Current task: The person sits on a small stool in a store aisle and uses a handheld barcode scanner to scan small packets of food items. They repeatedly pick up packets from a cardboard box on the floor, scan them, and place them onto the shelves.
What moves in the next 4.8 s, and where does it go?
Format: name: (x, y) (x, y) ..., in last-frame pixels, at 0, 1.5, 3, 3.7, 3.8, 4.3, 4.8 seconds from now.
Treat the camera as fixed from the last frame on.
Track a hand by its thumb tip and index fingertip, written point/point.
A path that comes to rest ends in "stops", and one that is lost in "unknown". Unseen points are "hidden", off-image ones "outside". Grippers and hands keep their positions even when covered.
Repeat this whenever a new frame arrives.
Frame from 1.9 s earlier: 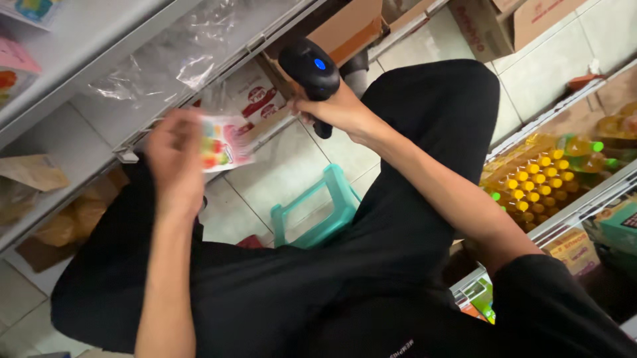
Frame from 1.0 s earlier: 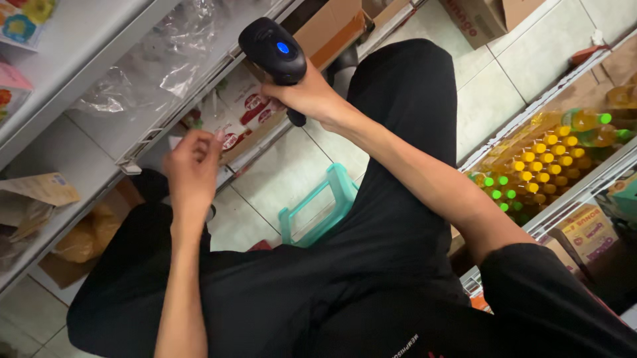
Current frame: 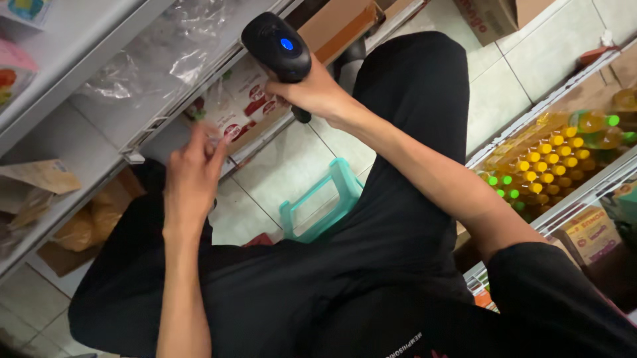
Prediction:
black handheld barcode scanner: (280, 55) (265, 115) (285, 83) (286, 76) (284, 75) (271, 82) (241, 184)
pink jelly powder packet: (207, 134) (218, 112) (76, 35) (77, 12) (84, 25) stops
left hand: (225, 139)/(215, 136) (224, 126)/(199, 94) (85, 103)/(64, 80) (88, 53)/(66, 6) (109, 58)/(89, 16) (156, 69)/(106, 31) (203, 287)/(166, 285)
right hand: (266, 92)/(271, 84) (252, 137)/(270, 138) (268, 103)/(261, 98) (269, 90)/(261, 83) (268, 89)/(260, 81) (256, 94)/(252, 86) (241, 201)/(242, 198)

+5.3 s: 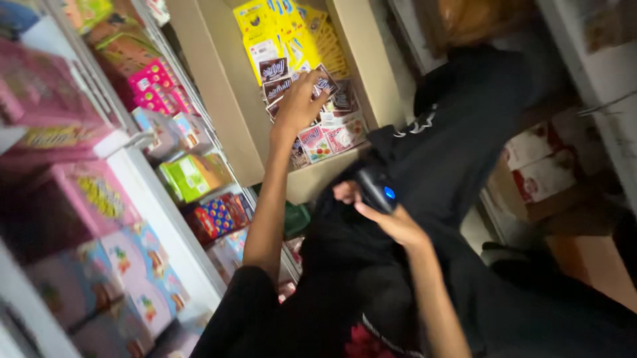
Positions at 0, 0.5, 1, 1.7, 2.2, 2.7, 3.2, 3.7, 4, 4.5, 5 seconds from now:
black handheld barcode scanner: (372, 189) (382, 195) (488, 236) outside outside outside outside outside outside outside outside
pink jelly powder packet: hidden (304, 120) (399, 157) outside outside outside outside outside outside outside outside
left hand: (329, 97)/(324, 77) (310, 126)/(312, 108) (393, 149)/(404, 124) outside outside outside outside outside outside outside outside
right hand: (357, 204)/(352, 196) (363, 213)/(352, 204) (448, 239)/(448, 217) outside outside outside outside outside outside outside outside

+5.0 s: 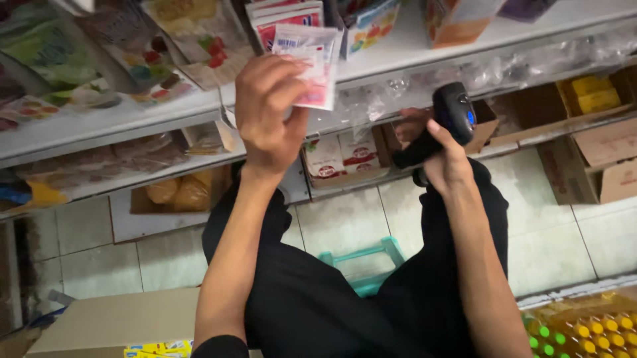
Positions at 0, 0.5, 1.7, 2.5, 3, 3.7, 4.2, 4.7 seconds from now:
black handheld barcode scanner: (448, 119) (450, 117) (448, 118) (446, 114) (426, 125) (278, 324) (301, 320) (313, 300)
pink jelly powder packet: (305, 68) (271, 37) (282, 32) (273, 38) (289, 18) stops
left hand: (306, 88)/(305, 83) (266, 57)/(266, 34) (294, 58)/(295, 36) (305, 72)/(298, 47) (308, 79)/(308, 63) (219, 322)/(196, 303) (271, 334)/(256, 328) (241, 354)/(234, 350)
right hand: (432, 124)/(409, 111) (434, 121)/(416, 110) (432, 127)/(414, 116) (428, 123)/(412, 114) (403, 132)/(394, 126) (287, 353)/(282, 347) (307, 339)/(305, 334) (316, 319)/(314, 314)

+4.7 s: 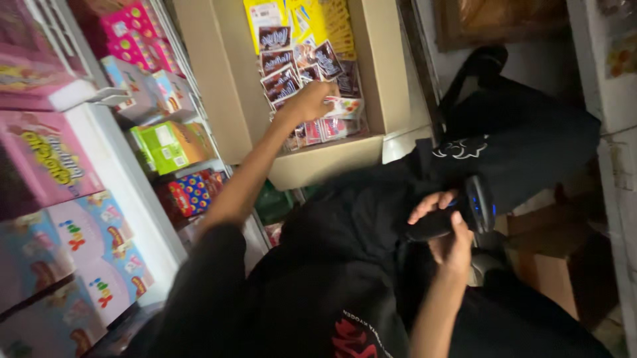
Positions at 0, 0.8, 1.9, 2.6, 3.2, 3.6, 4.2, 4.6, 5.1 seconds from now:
black handheld barcode scanner: (471, 208) outside outside outside outside outside outside outside outside
pink jelly powder packet: (338, 106) outside outside outside outside outside outside outside outside
left hand: (332, 105)/(335, 97) outside outside outside outside outside outside outside outside
right hand: (456, 215)/(442, 204) outside outside outside outside outside outside outside outside

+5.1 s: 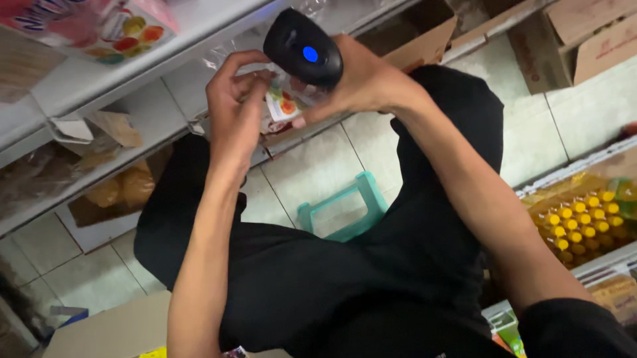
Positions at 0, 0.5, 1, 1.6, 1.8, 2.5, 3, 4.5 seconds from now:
black handheld barcode scanner: (304, 52) (329, 35) (316, 68) (347, 34) (354, 34) (348, 34) (357, 38) (355, 55)
pink jelly powder packet: (282, 102) (294, 83) (275, 73) (297, 81) (312, 91) stops
left hand: (266, 75)/(270, 57) (282, 79)/(266, 48) (251, 57)/(241, 48) (274, 64)/(250, 52) (289, 73)/(266, 57) (298, 78)/(270, 69) (289, 79)/(277, 56) (322, 117)/(304, 77)
right hand: (301, 122)/(302, 87) (308, 68)/(323, 67) (302, 97)/(308, 91) (315, 75)/(332, 47) (320, 78)/(337, 49) (317, 70)/(333, 48) (323, 72)/(344, 58) (329, 86)/(345, 71)

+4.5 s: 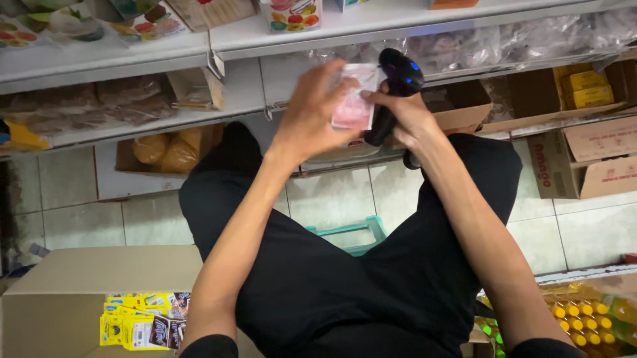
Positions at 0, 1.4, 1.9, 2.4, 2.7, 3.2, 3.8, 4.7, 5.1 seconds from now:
black handheld barcode scanner: (397, 80) (407, 79) (403, 82) (403, 85) (406, 84) (402, 88) (404, 93) (301, 210) (246, 355)
pink jelly powder packet: (355, 96) hidden outside outside outside outside outside hidden hidden
right hand: (367, 99)/(384, 91) (391, 82)/(382, 81) (387, 85)/(379, 82) (388, 86)/(381, 83) (389, 87)/(381, 84) (386, 92)/(381, 88) (388, 96)/(381, 94) (303, 234)/(301, 230) outside

